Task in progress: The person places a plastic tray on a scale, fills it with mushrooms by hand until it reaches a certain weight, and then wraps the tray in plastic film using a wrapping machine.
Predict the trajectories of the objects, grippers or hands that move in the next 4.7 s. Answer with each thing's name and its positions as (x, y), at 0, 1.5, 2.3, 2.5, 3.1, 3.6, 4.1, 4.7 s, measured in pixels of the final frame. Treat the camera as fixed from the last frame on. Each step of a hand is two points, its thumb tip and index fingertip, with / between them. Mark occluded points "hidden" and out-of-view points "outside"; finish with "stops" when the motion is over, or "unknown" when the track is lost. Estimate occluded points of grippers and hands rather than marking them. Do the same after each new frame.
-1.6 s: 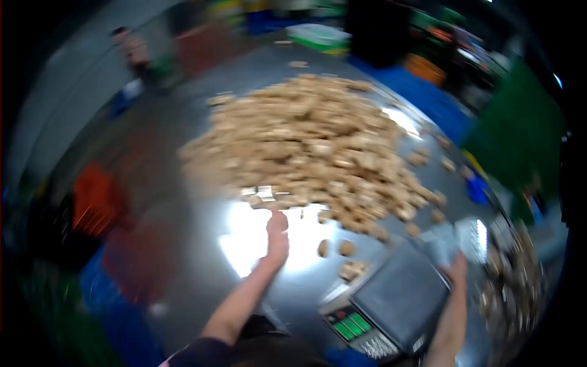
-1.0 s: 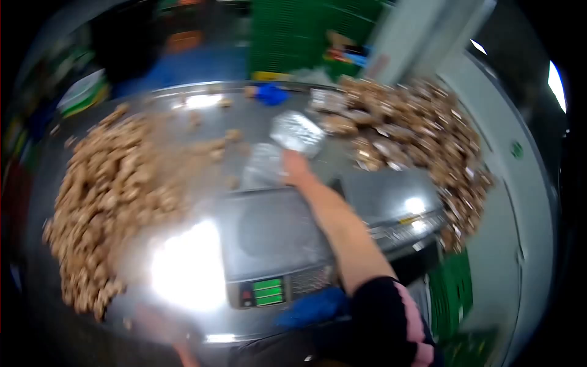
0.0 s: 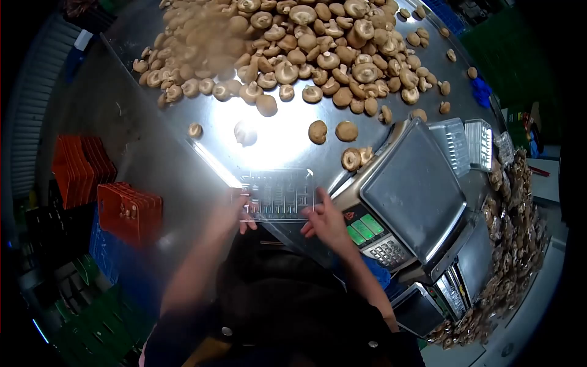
clear plastic tray for mushrooms: (279, 195) (337, 144) (413, 198) (413, 198) (419, 199) (422, 208) (421, 209) (430, 220)
brown shiitake mushroom: hidden hidden (361, 270) (348, 266) (441, 217) (441, 221) (437, 219) hidden
brown shiitake mushroom: hidden hidden (339, 143) (331, 140) (435, 195) (432, 200) (424, 199) hidden
left hand: (245, 197)/(249, 195) (295, 149)/(294, 122) (329, 147)/(337, 125) (328, 154)/(337, 130) (429, 212)/(447, 198) (428, 207)/(443, 193) (403, 172)/(406, 154) (399, 214)/(407, 183)
right hand: (310, 211)/(314, 193) (378, 157)/(375, 144) (390, 259)/(393, 248) (337, 271)/(340, 257) (426, 220)/(448, 207) (438, 230)/(451, 214) (450, 238)/(458, 227) (433, 249)/(442, 231)

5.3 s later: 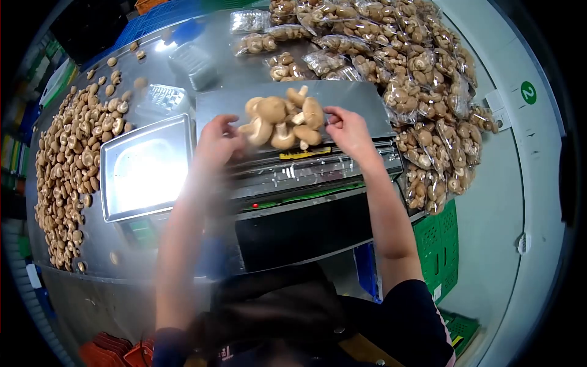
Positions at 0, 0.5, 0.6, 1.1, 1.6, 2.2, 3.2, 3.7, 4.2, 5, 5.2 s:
clear plastic tray for mushrooms: (283, 122) (311, 117) (311, 117) (311, 117) (333, 169) (292, 239) (251, 334) (278, 285) hidden hidden hidden
sheet of plastic film: hidden (317, 169) (317, 169) (340, 104) (333, 156) (314, 234) (250, 335) (279, 287) hidden hidden hidden
left hand: (240, 142)/(236, 119) (228, 175)/(247, 157) (235, 182)/(256, 167) (174, 65)/(187, 55) (279, 141)/(279, 155) (235, 224)/(238, 238) (245, 339)/(264, 313) (255, 275)/(278, 275) (241, 260)/(252, 260) (83, 242)/(76, 234) (68, 229)/(58, 220)
right hand: (329, 127)/(326, 111) (391, 147)/(380, 134) (388, 155)/(371, 146) (432, 69)/(419, 61) (376, 138)/(380, 144) (356, 207)/(358, 216) (231, 307)/(226, 302) (318, 251)/(307, 260) (372, 132)/(356, 133) (99, 155)/(101, 149) (130, 114)/(127, 93)

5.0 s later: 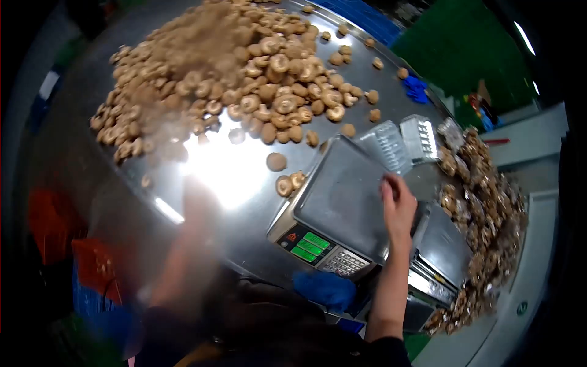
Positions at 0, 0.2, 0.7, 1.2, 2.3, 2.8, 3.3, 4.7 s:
clear plastic tray for mushrooms: (383, 149) (383, 149) (383, 142) (384, 145) (199, 147) (203, 126) (265, 155) (352, 204)
left hand: (212, 189)/(213, 175) (187, 144)/(182, 121) (196, 144)/(185, 125) (239, 170)/(236, 151) (173, 133)/(178, 131) (175, 124)/(175, 117) (224, 156)/(229, 145) (367, 214)/(374, 195)
right hand: (386, 184)/(386, 178) (393, 152)/(408, 136) (383, 162)/(401, 141) (394, 158)/(408, 144) (217, 139)/(216, 135) (224, 126)/(222, 121) (298, 165)/(301, 154) (354, 226)/(385, 201)

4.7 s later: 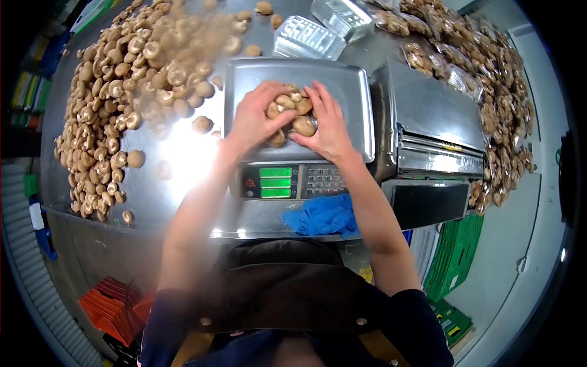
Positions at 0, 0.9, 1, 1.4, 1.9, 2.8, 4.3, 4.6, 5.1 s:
clear plastic tray for mushrooms: (287, 115) (290, 113) (290, 113) (290, 113) (286, 113) (355, 124) (470, 127) (470, 127) (486, 181)
brown shiitake mushroom: (202, 125) (202, 125) (203, 125) (321, 116) (308, 103) hidden hidden hidden hidden
sheet of plastic film: hidden hidden hidden hidden hidden hidden (490, 166) (455, 119) (487, 176)
left hand: (294, 116)/(289, 92) (199, 145)/(192, 133) (210, 141)/(202, 123) (270, 132)/(251, 96) (252, 139)/(241, 118) (314, 143)/(304, 119) (449, 167)/(448, 170) (450, 104)/(434, 78) (484, 170)/(476, 164)
right hand: (296, 136)/(310, 89) (336, 134)/(342, 117) (331, 145)/(338, 123) (322, 124)/(333, 96) (325, 112)/(326, 89) (391, 123)/(409, 99) (510, 177)/(507, 174) (475, 108)/(473, 99) (498, 178)/(495, 184)

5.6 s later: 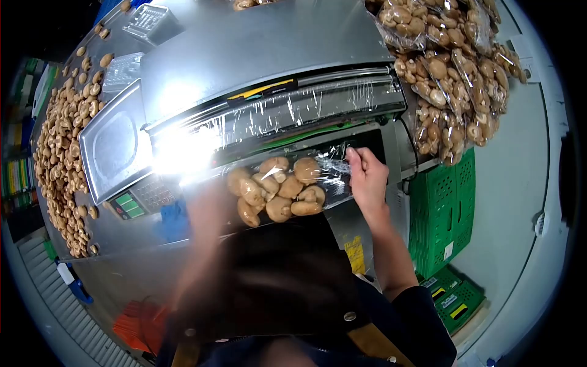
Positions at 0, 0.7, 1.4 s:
clear plastic tray for mushrooms: (277, 190) (254, 270) (251, 286)
sheet of plastic film: (289, 183) (254, 268) (247, 284)
left hand: (213, 183)/(218, 200) (224, 242)/(226, 247) (262, 274)/(264, 268)
right hand: (348, 154)/(351, 164) (229, 257)/(234, 262) (271, 271)/(268, 258)

